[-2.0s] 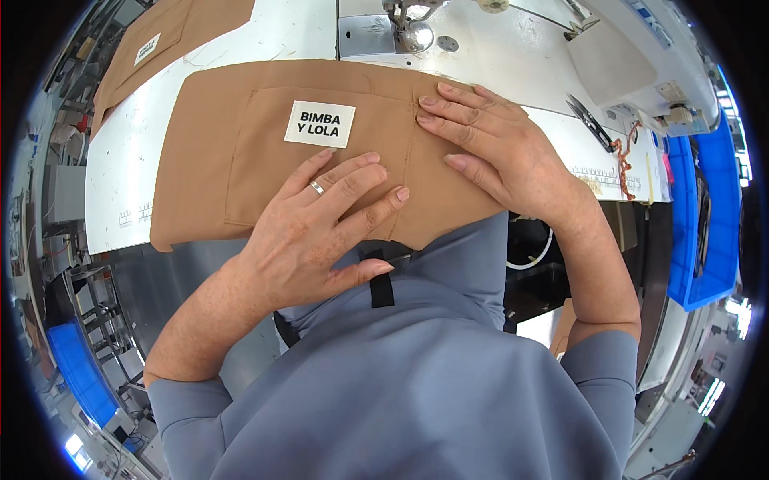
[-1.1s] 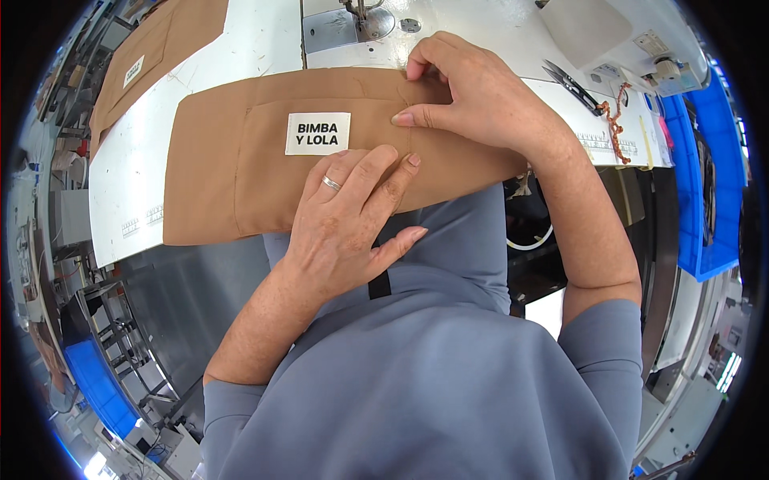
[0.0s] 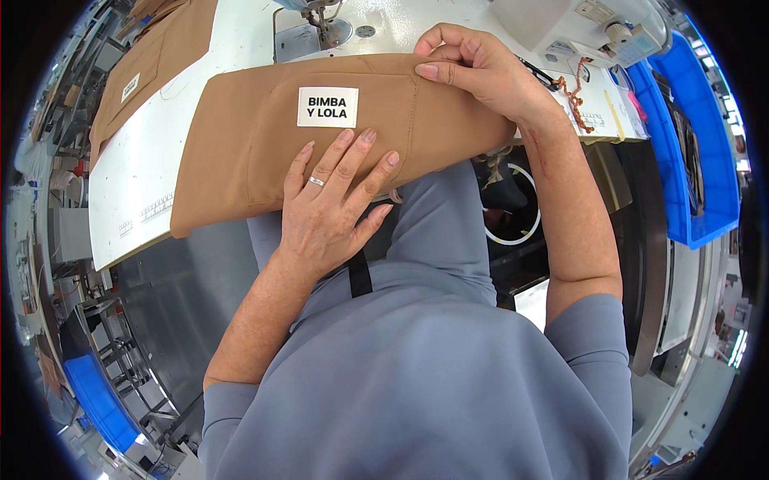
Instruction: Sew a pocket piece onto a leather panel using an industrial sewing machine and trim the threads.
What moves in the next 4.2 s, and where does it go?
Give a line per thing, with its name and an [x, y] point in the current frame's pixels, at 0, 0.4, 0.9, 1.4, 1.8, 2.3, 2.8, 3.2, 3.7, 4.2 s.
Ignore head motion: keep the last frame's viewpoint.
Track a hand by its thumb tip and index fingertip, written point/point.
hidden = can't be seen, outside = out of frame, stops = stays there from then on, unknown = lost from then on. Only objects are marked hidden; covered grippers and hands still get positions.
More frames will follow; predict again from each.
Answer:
black thread snips on orange cord: [541, 76] [541, 76] [541, 76] [519, 62] [451, 101] [434, 91] [435, 93] [440, 93] [541, 75] [562, 88]
left hand: [384, 206]/[388, 157] [389, 203]/[380, 154] [396, 95]/[405, 80] [397, 87]/[388, 81] [395, 84]/[383, 80] [400, 89]/[390, 85] [400, 85]/[390, 83] [400, 83]/[391, 81] [347, 36]/[340, 27] [378, 107]/[344, 78]
right hand: [417, 70]/[417, 65] [418, 71]/[408, 56] [445, 55]/[440, 34] [519, 63]/[520, 54] [444, 93]/[447, 75] [417, 98]/[429, 87] [420, 100]/[435, 86] [419, 102]/[433, 86] [520, 73]/[536, 65] [511, 131]/[517, 122]

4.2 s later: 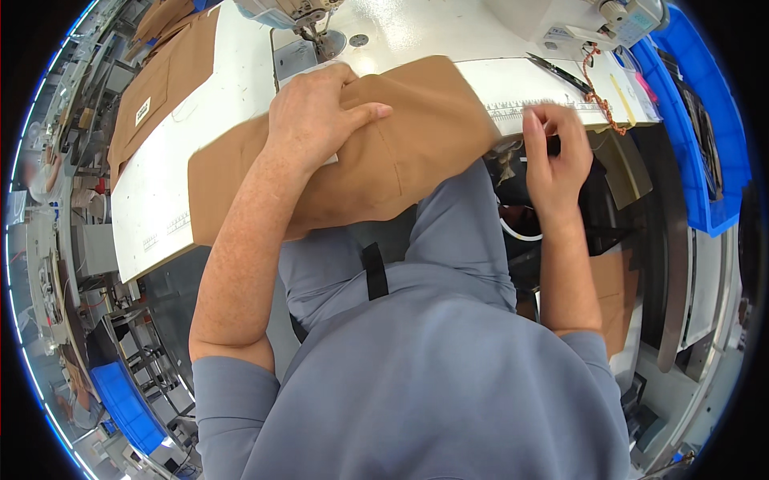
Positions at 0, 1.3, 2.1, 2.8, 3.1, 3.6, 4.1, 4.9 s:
brown panel with pocket and white label: [342, 158] [408, 169] [409, 169] [418, 173] [420, 173] [419, 175] stops
left hand: [380, 113]/[345, 87] [332, 123]/[323, 107] [326, 127]/[316, 109] [384, 166]/[348, 120] [391, 170]/[367, 131] [391, 166]/[369, 126] [395, 171]/[368, 124] [374, 162]/[356, 128]
right hand: [514, 125]/[520, 116] [491, 126]/[485, 114] [484, 130]/[483, 108] [492, 128]/[489, 114] [489, 129]/[497, 141] [475, 140]/[477, 108] [471, 142]/[473, 109] [485, 146]/[478, 119]

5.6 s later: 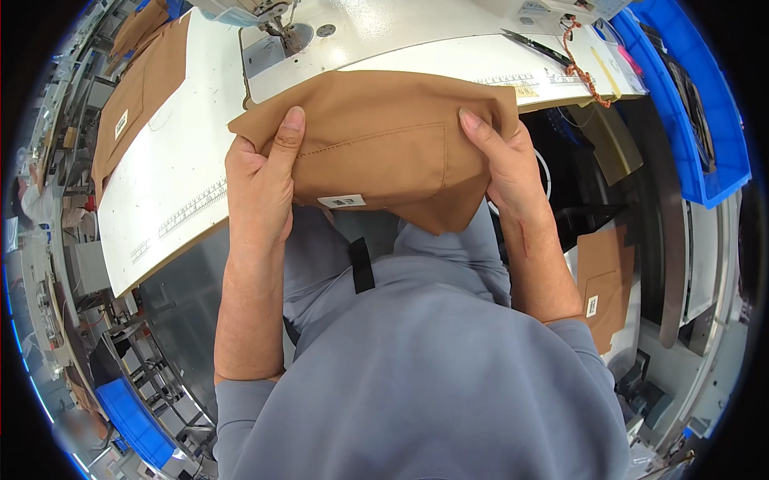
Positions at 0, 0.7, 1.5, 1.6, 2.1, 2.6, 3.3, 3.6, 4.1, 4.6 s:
brown panel with pocket and white label: [379, 162] [370, 159] [316, 141] [300, 139] [313, 148] [312, 133] [314, 138] [314, 141] [315, 145] [314, 160]
left hand: [295, 108]/[296, 97] [265, 117]/[268, 102] [227, 40]/[223, 38] [238, 22]/[222, 13] [327, 52]/[325, 18] [274, 128]/[261, 88] [235, 198]/[228, 206] [278, 221]/[264, 210] [288, 206]/[283, 185] [267, 211]/[270, 194]
right hand: [465, 112]/[443, 98] [467, 131]/[455, 102] [432, 78]/[438, 58] [423, 73]/[435, 46] [353, 150]/[341, 106] [365, 146]/[353, 98] unknown

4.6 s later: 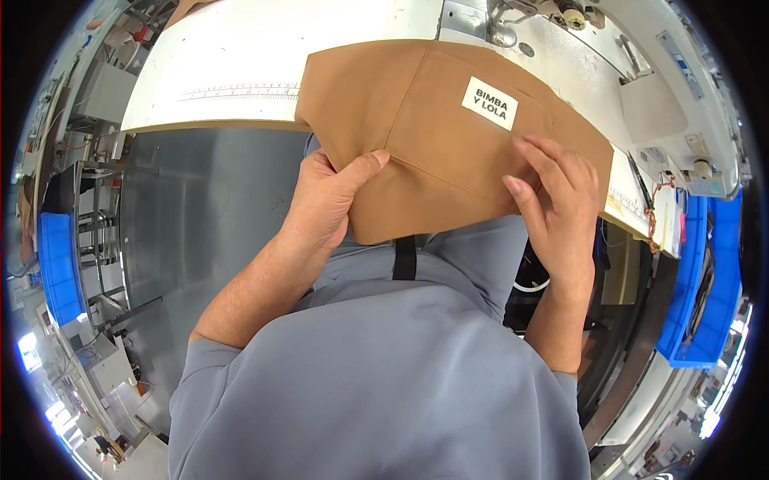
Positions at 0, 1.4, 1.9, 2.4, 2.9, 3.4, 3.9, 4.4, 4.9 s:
brown panel with pocket and white label: [457, 142] [424, 115] [427, 110] [428, 110] [436, 108] [437, 105] [435, 104] [471, 115] [506, 133]
left hand: [379, 151]/[382, 135] [386, 73]/[390, 66] [410, 54]/[413, 49] [410, 55]/[409, 49] [411, 40]/[412, 38] [409, 36]/[413, 35] [420, 37]/[422, 40] [462, 57]/[451, 51] [491, 93]/[480, 71]
right hand: [504, 183]/[521, 146] [515, 134]/[535, 94] [490, 108]/[493, 76] [492, 106]/[485, 96] [500, 98]/[495, 102] [501, 95]/[496, 98] [497, 98]/[493, 89] [521, 108]/[526, 89] [563, 121]/[571, 106]

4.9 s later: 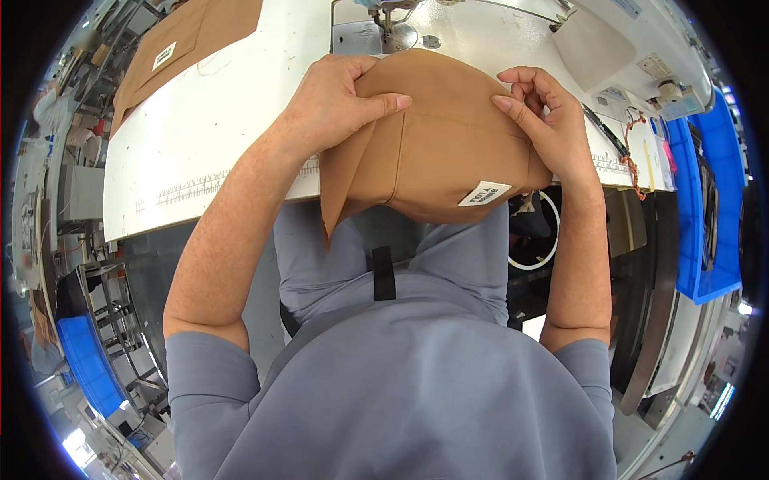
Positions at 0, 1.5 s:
black thread snips on orange cord: [606, 132] [595, 116]
left hand: [406, 105]/[392, 84] [395, 140]/[404, 94]
right hand: [495, 101]/[500, 80] [594, 123]/[591, 111]

